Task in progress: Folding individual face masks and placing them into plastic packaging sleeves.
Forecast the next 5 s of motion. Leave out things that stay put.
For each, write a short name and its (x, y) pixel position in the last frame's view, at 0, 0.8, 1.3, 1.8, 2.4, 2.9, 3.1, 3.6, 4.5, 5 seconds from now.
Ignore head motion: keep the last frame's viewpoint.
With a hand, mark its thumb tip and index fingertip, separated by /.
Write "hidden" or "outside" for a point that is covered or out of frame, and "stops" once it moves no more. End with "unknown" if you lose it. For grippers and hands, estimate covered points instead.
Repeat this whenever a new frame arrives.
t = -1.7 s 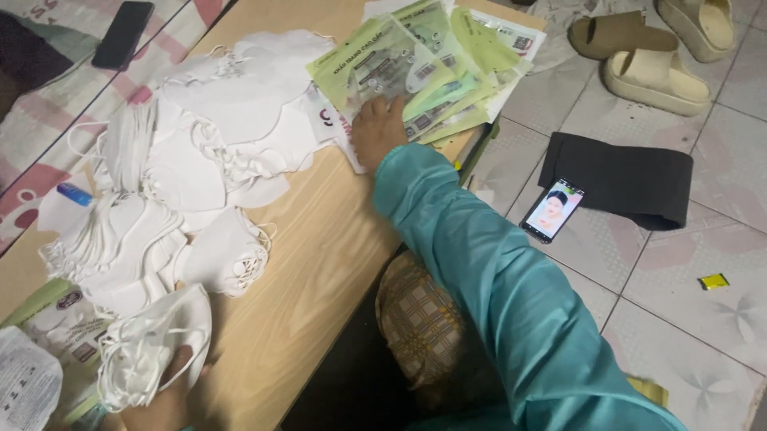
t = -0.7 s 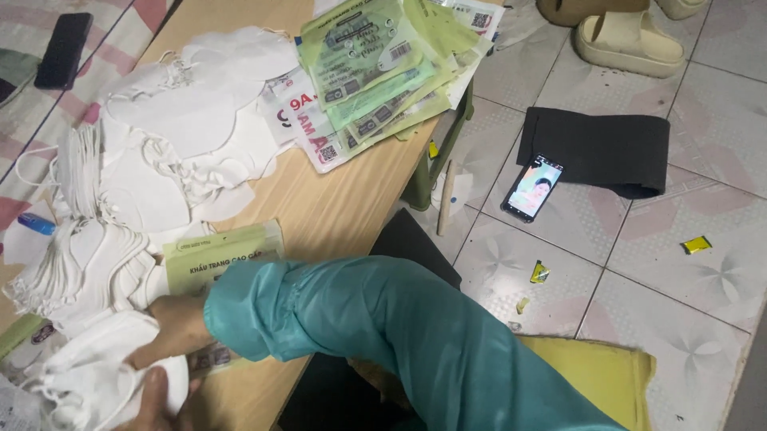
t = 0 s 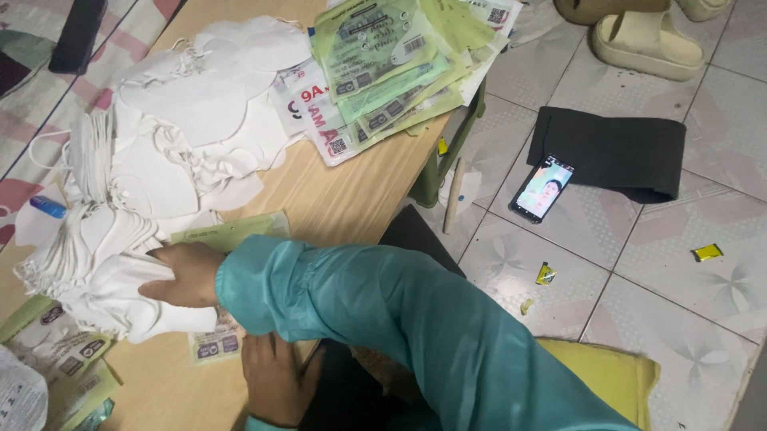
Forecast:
green plastic packaging sleeve: (234, 281) (228, 304) (217, 304) (207, 307) (216, 324) (205, 335) (190, 350) (176, 364) (129, 370) (103, 361)
bundle of folded white masks: (138, 297) (171, 232) (161, 220) (147, 223) (148, 223) (145, 240) (142, 241) (181, 321) (199, 333) (183, 332)
left hand: (322, 353)/(283, 322) (306, 340)/(294, 327) (305, 277)/(272, 261) (294, 288)/(259, 265) (224, 390)/(215, 355) (261, 272)/(199, 269) (234, 303)/(203, 289) (163, 339)/(161, 336) (150, 345)/(141, 334) (134, 341)/(122, 333)
right hand: (140, 289)/(145, 274) (169, 223)/(175, 206) (165, 208)/(176, 190) (158, 217)/(162, 203) (158, 221)/(168, 201) (157, 235)/(155, 210) (151, 236)/(154, 217) (183, 299)/(178, 277) (197, 317)/(178, 306) (175, 329)/(157, 294)

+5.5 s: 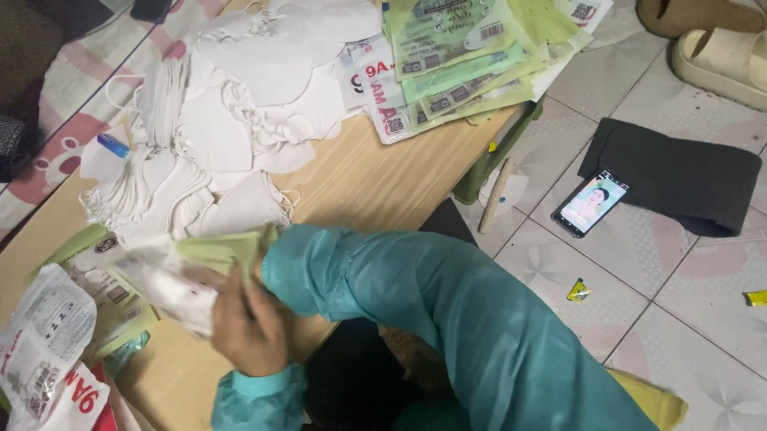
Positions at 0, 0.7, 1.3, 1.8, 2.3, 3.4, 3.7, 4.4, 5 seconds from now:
green plastic packaging sleeve: (192, 278) (257, 275) (131, 329) outside (37, 352) stops
bundle of folded white masks: (180, 293) (250, 290) (134, 354) outside (39, 356) (39, 356) (39, 356) hidden hidden
white face mask: hidden hidden hidden hidden (242, 221) (233, 250) (256, 276) (219, 291) hidden
white face mask: hidden hidden hidden hidden hidden hidden (234, 209) (246, 271) (230, 278)
left hand: (247, 284)/(233, 267) (235, 292)/(227, 273) (142, 377)/(100, 374) (36, 384)/outside (183, 301)/(116, 278) (216, 277)/(208, 268) (225, 282)/(227, 273) (179, 294)/(182, 282) (200, 286)/(202, 286)
right hand: (227, 258)/(219, 244) (207, 274)/(212, 275) (216, 217)/(228, 227) (232, 246)/(239, 250) (244, 205)/(242, 198) (239, 243)/(237, 228) (238, 262)/(235, 247) (236, 243)/(237, 239) (250, 250)/(248, 238)

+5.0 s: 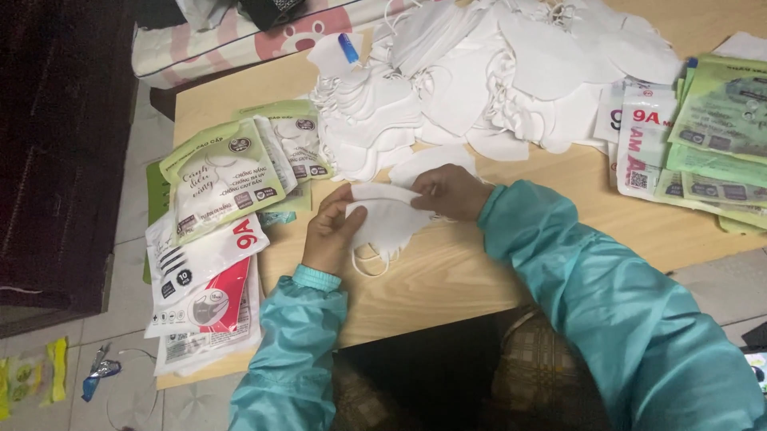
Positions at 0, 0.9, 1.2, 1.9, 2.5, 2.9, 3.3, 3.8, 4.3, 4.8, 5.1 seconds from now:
white face mask: (386, 218) (360, 216) (360, 216) hidden hidden hidden hidden hidden hidden hidden hidden
white face mask: (429, 165) (429, 165) (422, 180) (372, 199) (355, 210) (357, 212) hidden hidden hidden hidden hidden
white face mask: hidden hidden hidden hidden (421, 183) (422, 183) (376, 193) (360, 203) (359, 205) hidden hidden
white face mask: hidden hidden hidden hidden hidden hidden hidden (420, 177) (417, 179) (369, 203) (367, 209)
left hand: (361, 208)/(361, 209) (322, 205)/(328, 190) (325, 207)/(329, 192) (341, 196)/(342, 190) (310, 204)/(311, 195) (314, 205)/(325, 191) (324, 195)/(330, 189) (324, 203)/(319, 192) (321, 207)/(324, 192) (338, 194)/(341, 193) (334, 203)/(332, 197)
right hand: (412, 204)/(413, 193) (447, 185)/(450, 160) (455, 174)/(453, 171) (405, 194)/(404, 189) (442, 192)/(441, 176) (446, 181)/(442, 177) (411, 179)/(407, 174) (422, 196)/(422, 182) (439, 181)/(434, 175) (388, 207)/(384, 198) (401, 193)/(398, 185)

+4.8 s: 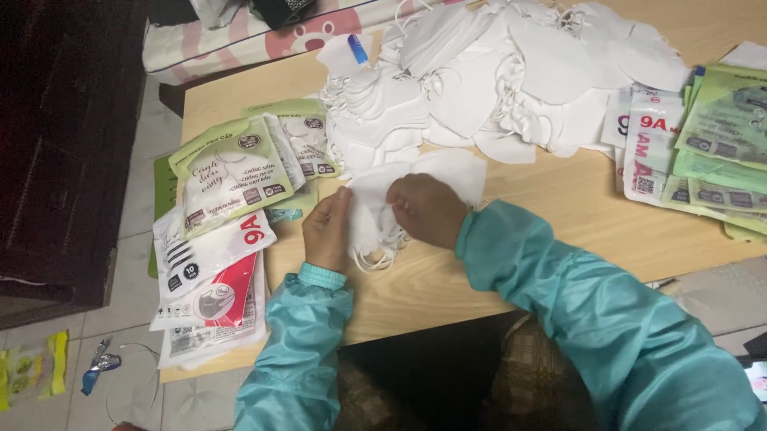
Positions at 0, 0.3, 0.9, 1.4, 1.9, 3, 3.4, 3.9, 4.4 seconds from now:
white face mask: hidden hidden (430, 176) (423, 172) (369, 207) (369, 207) (369, 207) (369, 207) hidden
white face mask: hidden hidden hidden hidden (432, 172) (432, 172) (432, 172) (423, 172) (375, 200)
left hand: (346, 192)/(349, 191) (341, 201)/(340, 195) (329, 202)/(331, 187) (333, 203)/(336, 191) (346, 201)/(344, 197) (333, 203)/(336, 191) (333, 203)/(336, 192) (332, 202)/(336, 192) (345, 196)/(344, 191)
right hand: (396, 206)/(392, 197) (409, 192)/(406, 184) (433, 201)/(435, 191) (435, 180)/(437, 174) (376, 233)/(377, 223) (427, 203)/(430, 194) (424, 203)/(430, 189) (428, 186)/(434, 186) (399, 185)/(399, 184)

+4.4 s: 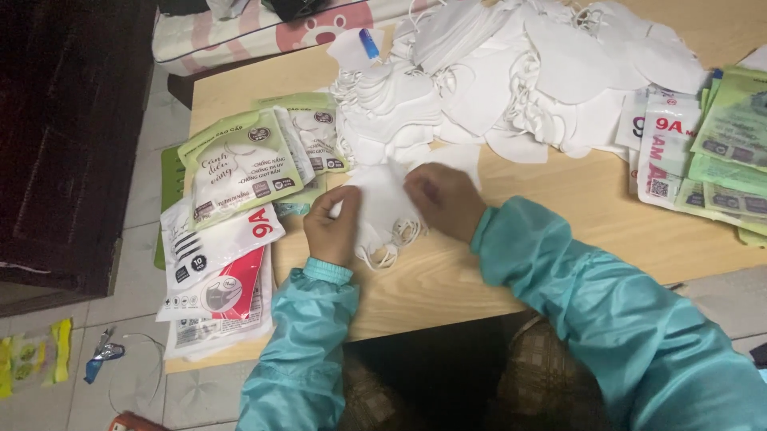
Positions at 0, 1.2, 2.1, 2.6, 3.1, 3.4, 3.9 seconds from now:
small stack of white masks: (477, 91) (477, 91) (484, 92) (487, 177) (489, 188) stops
white face mask: (453, 162) (383, 200) (383, 203) (385, 209) (397, 213) (397, 213) hidden
left hand: (353, 193)/(352, 187) (353, 190)/(351, 187) (354, 201)/(350, 192) (359, 202)/(356, 193) (365, 206)/(368, 191) (353, 206)/(357, 197) (357, 207)/(356, 197)
right hand: (409, 182)/(408, 182) (405, 194)/(404, 184) (473, 108)/(483, 114) (499, 155)/(502, 153) (502, 177)/(500, 167) (485, 155)/(482, 138) (395, 181)/(392, 178)

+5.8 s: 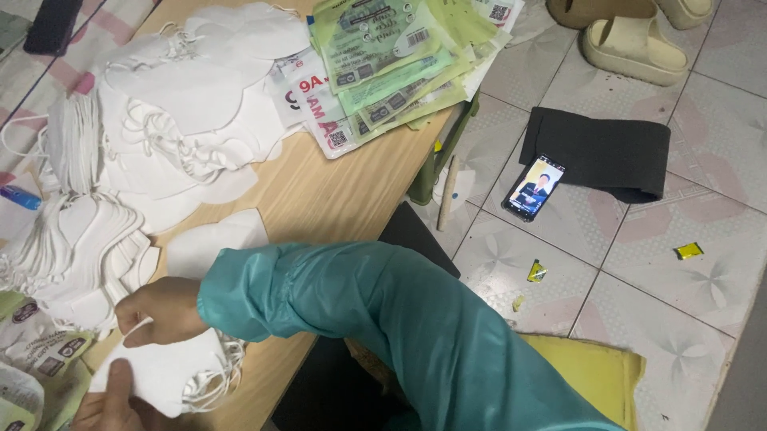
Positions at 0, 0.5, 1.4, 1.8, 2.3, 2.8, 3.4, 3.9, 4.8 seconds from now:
white face mask: (162, 365) (158, 350) (170, 346) (150, 354) hidden hidden hidden hidden hidden
white face mask: hidden hidden hidden (96, 274) (144, 360) (159, 354) (172, 349) (172, 349) hidden
right hand: (123, 341)/(131, 334) (222, 258)/(209, 248) (223, 251)/(193, 235) (112, 256)/(113, 245) (130, 334)/(137, 321) (212, 275)/(201, 241) (222, 265)/(213, 226) (225, 240)/(206, 240) (115, 328)/(112, 330)

